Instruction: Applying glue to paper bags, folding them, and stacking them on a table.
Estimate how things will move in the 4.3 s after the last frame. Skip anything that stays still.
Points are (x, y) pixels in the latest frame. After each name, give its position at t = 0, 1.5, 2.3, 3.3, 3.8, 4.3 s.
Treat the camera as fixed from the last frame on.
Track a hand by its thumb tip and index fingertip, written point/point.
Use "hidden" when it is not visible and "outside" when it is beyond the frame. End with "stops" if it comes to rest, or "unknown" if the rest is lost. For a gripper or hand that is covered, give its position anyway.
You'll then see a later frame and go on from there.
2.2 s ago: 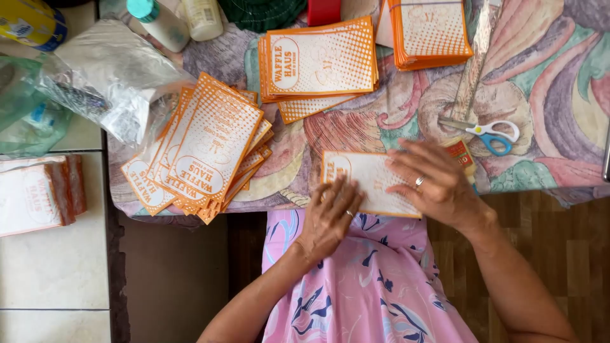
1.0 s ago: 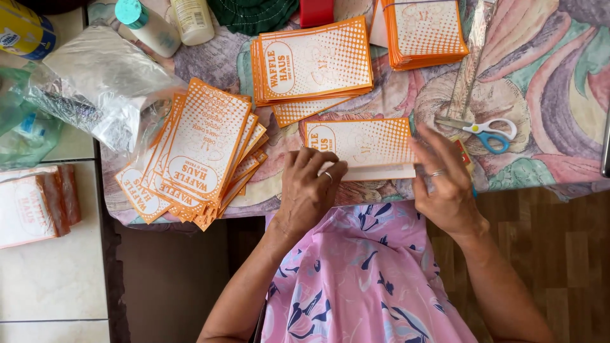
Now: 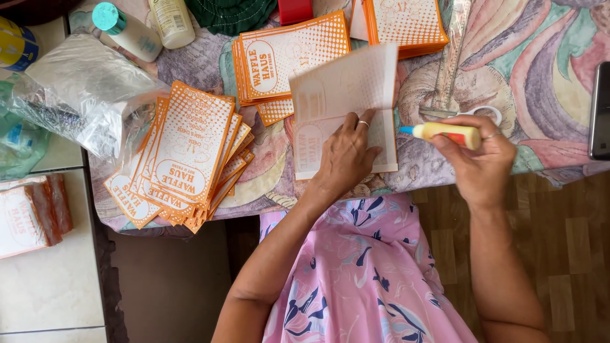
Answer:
orange and white Waffle Haus paper bag: (343, 112) (343, 140) (338, 132) (343, 143) stops
glue bottle with blue nozzle: (445, 134) (428, 165) (311, 184) (430, 164) stops
left hand: (378, 150)/(371, 112) (376, 156)/(371, 116) (352, 120)/(359, 145) (324, 178)/(323, 171) (325, 178)/(326, 169) (329, 188)/(326, 170)
right hand: (435, 136)/(448, 124) (424, 159)/(439, 161) (320, 175)/(330, 172) (388, 167)/(383, 164) (389, 168)/(383, 160) (387, 166)/(387, 136)

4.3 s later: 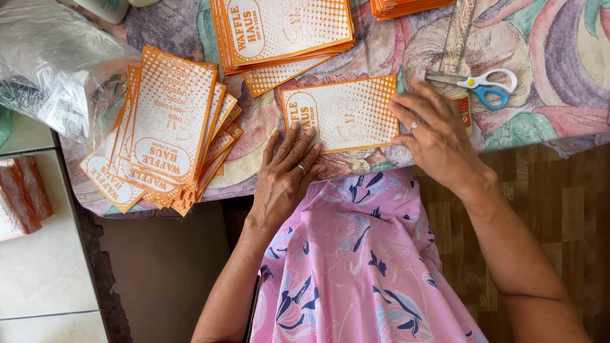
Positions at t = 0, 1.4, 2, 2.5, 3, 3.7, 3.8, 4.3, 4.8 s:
orange and white Waffle Haus paper bag: (341, 114) (342, 113) (170, 119) (147, 147) stops
orange and white Waffle Haus paper bag: (289, 25) (289, 25) (286, 19) (342, 104) (347, 108) (348, 104) (347, 102) (345, 93) (346, 94)
glue bottle with blue nozzle: (461, 113) (461, 113) (461, 113) (461, 113) (461, 113) (455, 119) (465, 109) (440, 95) (442, 95)
left hand: (326, 165)/(322, 145) (370, 166)/(337, 104) (146, 136)/(117, 110) (323, 143)/(328, 132) (331, 117)/(328, 116) (378, 117)/(369, 111) (380, 113)/(359, 123) (388, 124)/(371, 70) (388, 123)/(371, 72)
right hand: (389, 139)/(390, 105) (409, 111)/(392, 63) (330, 49)/(328, 41) (378, 129)/(374, 127) (421, 128)/(392, 130) (439, 134)/(461, 92) (441, 121)/(466, 101) (431, 93)/(450, 94) (432, 92)/(450, 94)

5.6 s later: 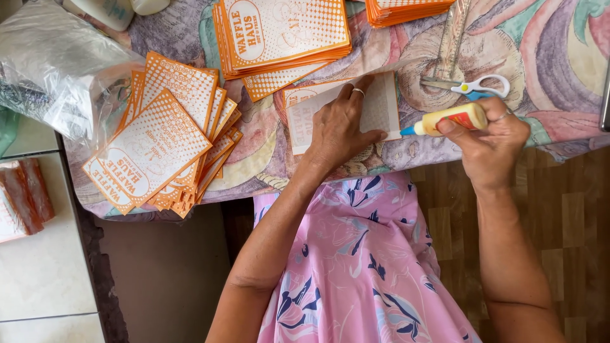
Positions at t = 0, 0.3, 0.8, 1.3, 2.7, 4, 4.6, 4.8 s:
orange and white Waffle Haus paper bag: (342, 111) (342, 111) (339, 106) (339, 109) (341, 111) (341, 114) (344, 144) (305, 138)
orange and white Waffle Haus paper bag: (286, 26) (286, 26) (286, 26) (286, 26) (286, 26) (286, 26) (285, 22) (315, 56)
glue bottle with blue nozzle: (451, 121) (440, 128) (363, 141) (368, 126) (442, 111) stops
left hand: (382, 136)/(368, 78) (380, 137)/(368, 79) (365, 90)/(357, 120) (358, 84)/(360, 115) (323, 150)/(323, 141) (304, 110)/(290, 86) (342, 167)/(348, 139) (256, 172)/(270, 173)
right hand: (441, 118)/(461, 122) (431, 125)/(451, 131) (357, 141)/(374, 140) (370, 123)/(389, 128) (391, 134)/(390, 131) (397, 142)/(383, 77) (323, 48)/(311, 37) (346, 66)/(340, 67)

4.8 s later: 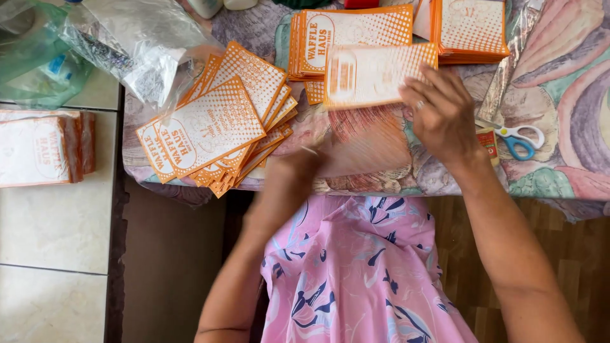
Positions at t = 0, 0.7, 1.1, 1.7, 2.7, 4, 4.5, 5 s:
orange and white Waffle Haus paper bag: (357, 145) (237, 106) stops
orange and white Waffle Haus paper bag: (380, 75) (382, 132) (383, 133) (385, 135) (383, 131) (382, 136) (380, 114) (383, 120)
glue bottle with blue nozzle: (486, 145) (486, 145) (486, 145) (486, 145) (486, 145) (486, 152) (469, 139) (469, 118)
left hand: (307, 166)/(321, 169) (367, 161)/(372, 154) (364, 155)/(361, 154) (420, 180)/(426, 176) (412, 149)/(426, 125) (421, 155)/(406, 126) (412, 168)/(412, 105) (413, 185)/(413, 104)
right hand: (408, 90)/(401, 89) (412, 165)/(415, 146) (458, 158)/(449, 161) (447, 150)/(420, 125) (427, 169)/(429, 161) (465, 160)/(495, 130) (457, 139)/(472, 132) (460, 117)/(471, 115)

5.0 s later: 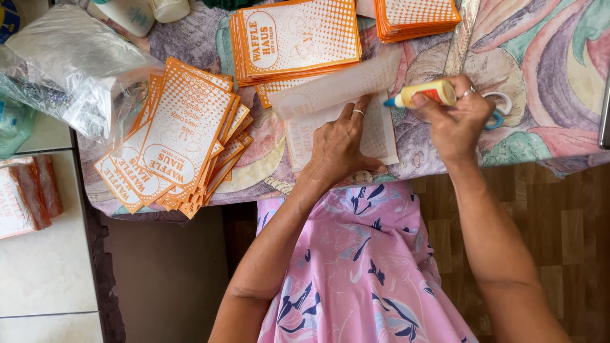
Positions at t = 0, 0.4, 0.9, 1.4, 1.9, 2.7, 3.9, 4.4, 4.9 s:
orange and white Waffle Haus paper bag: (338, 112) (340, 126) (340, 122) (338, 117) (339, 112) (338, 129) stops
glue bottle with blue nozzle: (425, 95) (434, 146) (437, 147) (356, 162) (353, 148) (425, 139) stops
left hand: (382, 172)/(366, 90) (380, 174)/(367, 96) (379, 160)/(369, 94) (356, 110)/(362, 122) (357, 113)/(367, 110) (313, 170)/(317, 168) (319, 178)/(316, 166) (382, 118)/(379, 97) (294, 129)/(280, 110)
right hand: (417, 95)/(428, 92) (422, 147)/(436, 141) (428, 142)/(443, 144) (352, 160)/(362, 154) (359, 147)/(367, 131) (390, 150)/(380, 153) (391, 154)/(379, 110) (400, 146)/(377, 95) (388, 158)/(381, 95)

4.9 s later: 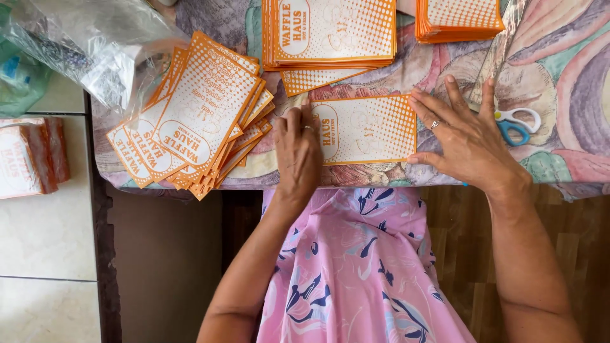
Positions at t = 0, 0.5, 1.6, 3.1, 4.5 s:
orange and white Waffle Haus paper bag: (362, 130) (361, 132) (207, 102) stops
orange and white Waffle Haus paper bag: (334, 26) (334, 26) (356, 77) (373, 119) (366, 106)
glue bottle with blue nozzle: (473, 150) (473, 150) (473, 150) (473, 150) (468, 109)
left hand: (316, 121)/(305, 100) (363, 151)/(336, 113) (273, 120)/(268, 109) (399, 187)/(413, 185) (401, 167)/(397, 109)
right hand: (411, 162)/(413, 97) (410, 131)/(415, 74) (390, 99)/(384, 99) (388, 163)/(382, 125) (448, 107)/(465, 105)

